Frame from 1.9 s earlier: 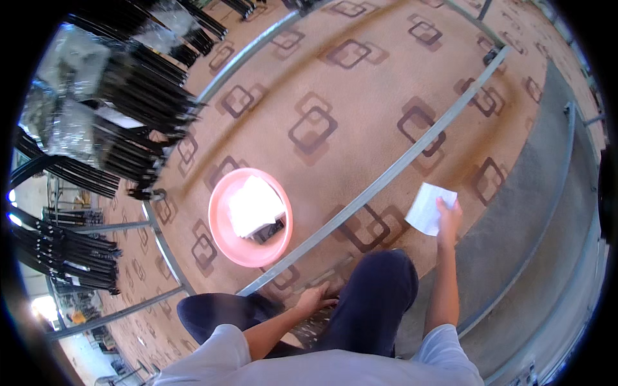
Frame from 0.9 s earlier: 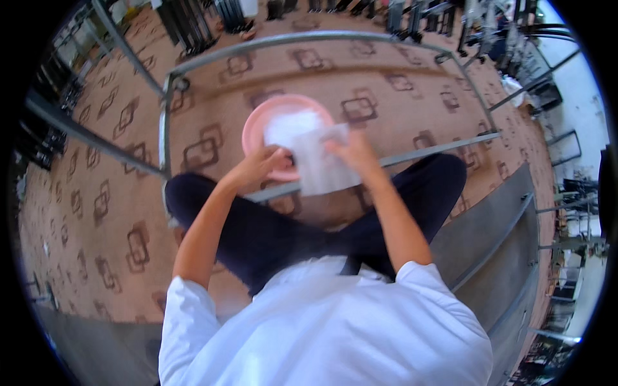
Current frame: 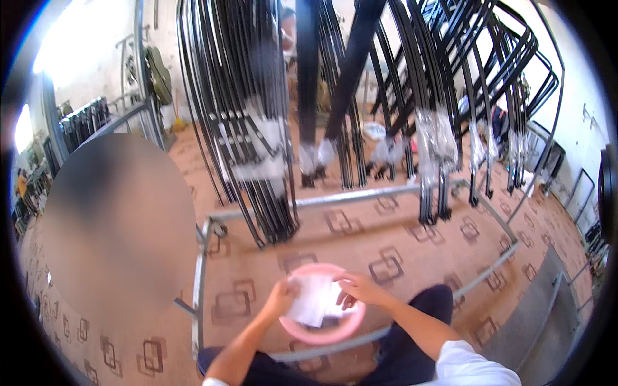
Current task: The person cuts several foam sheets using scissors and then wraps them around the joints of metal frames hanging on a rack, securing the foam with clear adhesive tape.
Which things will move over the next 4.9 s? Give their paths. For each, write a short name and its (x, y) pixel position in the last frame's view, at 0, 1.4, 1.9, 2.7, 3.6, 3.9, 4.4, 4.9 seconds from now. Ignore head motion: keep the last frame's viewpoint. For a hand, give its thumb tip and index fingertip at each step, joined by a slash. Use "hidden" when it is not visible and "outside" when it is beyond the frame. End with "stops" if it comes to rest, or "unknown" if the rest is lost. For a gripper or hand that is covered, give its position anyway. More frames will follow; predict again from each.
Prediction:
small white foam sheet: (311, 299) (298, 284) (308, 224) (241, 218) (225, 178) (242, 182) (289, 163) (264, 200)
small white foam sheet: (259, 166) (259, 166) (259, 166) (229, 165) (185, 159) (199, 171) (229, 165) (216, 172)
bunch of black metal frames: (246, 150) (246, 150) (246, 150) (218, 150) (187, 151) (207, 148) (210, 146) (205, 153)
left hand: (299, 286)/(301, 285) (283, 280)/(285, 275) (194, 202)/(180, 197) (191, 113)/(209, 122) (155, 138)/(173, 136) (189, 147)/(188, 144) stops
right hand: (342, 283)/(337, 280) (317, 257)/(311, 251) (316, 202)/(313, 199) (244, 192)/(243, 192) (221, 147)/(222, 146) (235, 152)/(232, 150) (283, 133)/(279, 129) (232, 161)/(241, 162)

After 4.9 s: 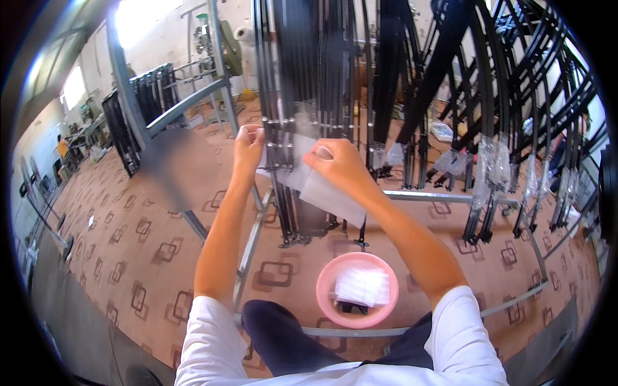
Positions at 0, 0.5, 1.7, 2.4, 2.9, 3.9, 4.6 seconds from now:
small white foam sheet: (330, 196) (310, 193) (379, 323) (386, 338) hidden hidden (307, 238)
small white foam sheet: (288, 159) (266, 155) stops
roll of clear tape: hidden (238, 45) (335, 311) (359, 276) hidden hidden hidden
left hand: (261, 132)/(261, 130) (248, 114)/(239, 109) (328, 313)/(330, 303) (357, 285)/(357, 273) (343, 289)/(349, 286) (343, 338)/(346, 333) (252, 264)/(270, 262)
right hand: (307, 158)/(314, 158) (289, 153)/(289, 152) (387, 306)/(385, 306) (392, 324)/(390, 324) (383, 293)/(381, 291) (348, 283)/(347, 276) (321, 214)/(318, 205)

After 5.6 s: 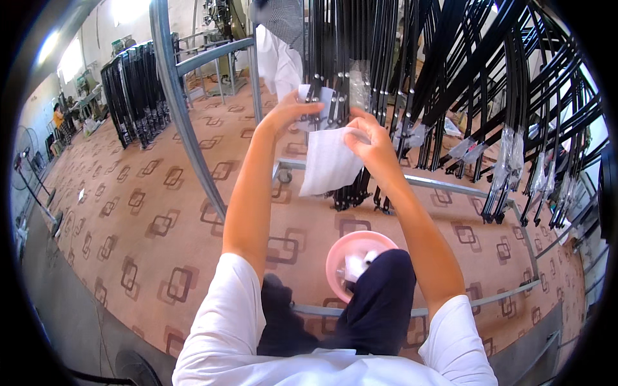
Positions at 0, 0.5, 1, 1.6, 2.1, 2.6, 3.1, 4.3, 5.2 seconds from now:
small white foam sheet: (330, 161) (321, 163) (301, 135) (314, 143) (331, 137) (374, 154) (347, 145) (343, 133) (335, 120)
small white foam sheet: (316, 104) (317, 111) (308, 93) (313, 102) (315, 117) (318, 132) (306, 133) (303, 111) (297, 91)
bunch of black metal frames: (326, 95) (311, 99) (309, 86) (317, 86) (330, 86) (319, 93) (307, 91) (299, 86) (290, 74)
left hand: (319, 105)/(316, 98) (312, 102)/(318, 99) (302, 90)/(302, 89) (315, 98)/(318, 96) (338, 102)/(325, 83) (325, 100)/(320, 83) (311, 99)/(309, 80) (277, 77)/(278, 83) (266, 72)/(267, 79)
right hand: (348, 137)/(348, 136) (339, 146)/(339, 144) (324, 118)/(322, 118) (326, 122)/(327, 119) (346, 116)/(345, 113) (351, 110)/(338, 104) (322, 103)/(321, 103) (329, 82)/(325, 84) (309, 69)/(307, 77)

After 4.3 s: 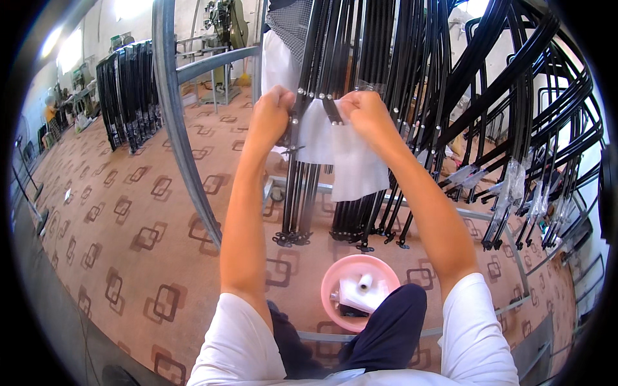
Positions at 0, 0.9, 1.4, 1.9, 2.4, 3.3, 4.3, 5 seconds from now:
small white foam sheet: (358, 164) (350, 148) (308, 162) (316, 167) (324, 161) (288, 175) (343, 177) (362, 173)
small white foam sheet: (311, 133) (307, 112) (279, 118) (281, 122) (287, 121) (242, 130) (306, 133) (332, 140)
bunch of black metal frames: (314, 108) (304, 93) (277, 98) (281, 103) (285, 102) (246, 109) (317, 118) (340, 118)
left hand: (289, 95)/(289, 101) (277, 87)/(278, 95) (248, 84)/(250, 92) (259, 95)/(261, 101) (256, 93)/(256, 102) (230, 103)/(231, 108) (291, 102)/(289, 114) (342, 118)/(325, 107)
right hand: (348, 107)/(341, 107) (327, 90)/(322, 98) (302, 100)/(297, 109) (310, 108)/(305, 114) (310, 108)/(301, 108) (266, 107)/(265, 112) (347, 121)/(342, 113) (362, 119)/(350, 112)

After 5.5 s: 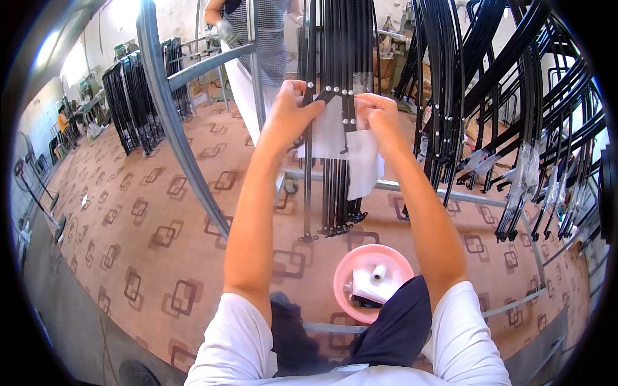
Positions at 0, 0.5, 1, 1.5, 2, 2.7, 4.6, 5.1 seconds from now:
small white foam sheet: (363, 163) (369, 164) (366, 165) (362, 162) (366, 163) (355, 160) (380, 308) (380, 308)
bunch of black metal frames: (333, 106) (331, 107) (324, 107) (327, 109) (325, 107) (320, 112) hidden hidden
left hand: (320, 103)/(310, 93) (315, 112)/(304, 93) (299, 105)/(297, 98) (314, 120)/(316, 102) (302, 112)/(312, 111) (298, 91)/(299, 99) unknown
right hand: (359, 106)/(348, 102) (355, 102)/(346, 104) (350, 106)/(339, 99) (353, 106)/(338, 99) (352, 104)/(341, 101) (351, 97)/(357, 87) (352, 297)/(352, 290) (348, 295)/(348, 288)

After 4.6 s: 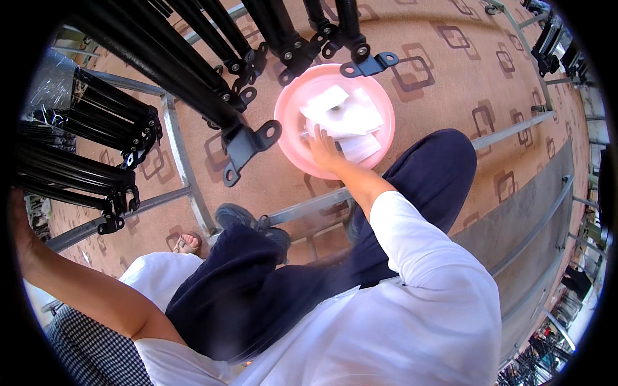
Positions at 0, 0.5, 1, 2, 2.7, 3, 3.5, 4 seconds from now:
long white foam sheet: hidden hidden (331, 132) (102, 142) (105, 141) (85, 144) (85, 143) (90, 149)
right hand: (316, 146)/(313, 138) (311, 146)/(308, 136) (319, 111)/(307, 99) (31, 132)/(38, 108) (52, 115)/(59, 101) (42, 104)/(44, 97) (42, 111)/(40, 116) (49, 121)/(42, 118)

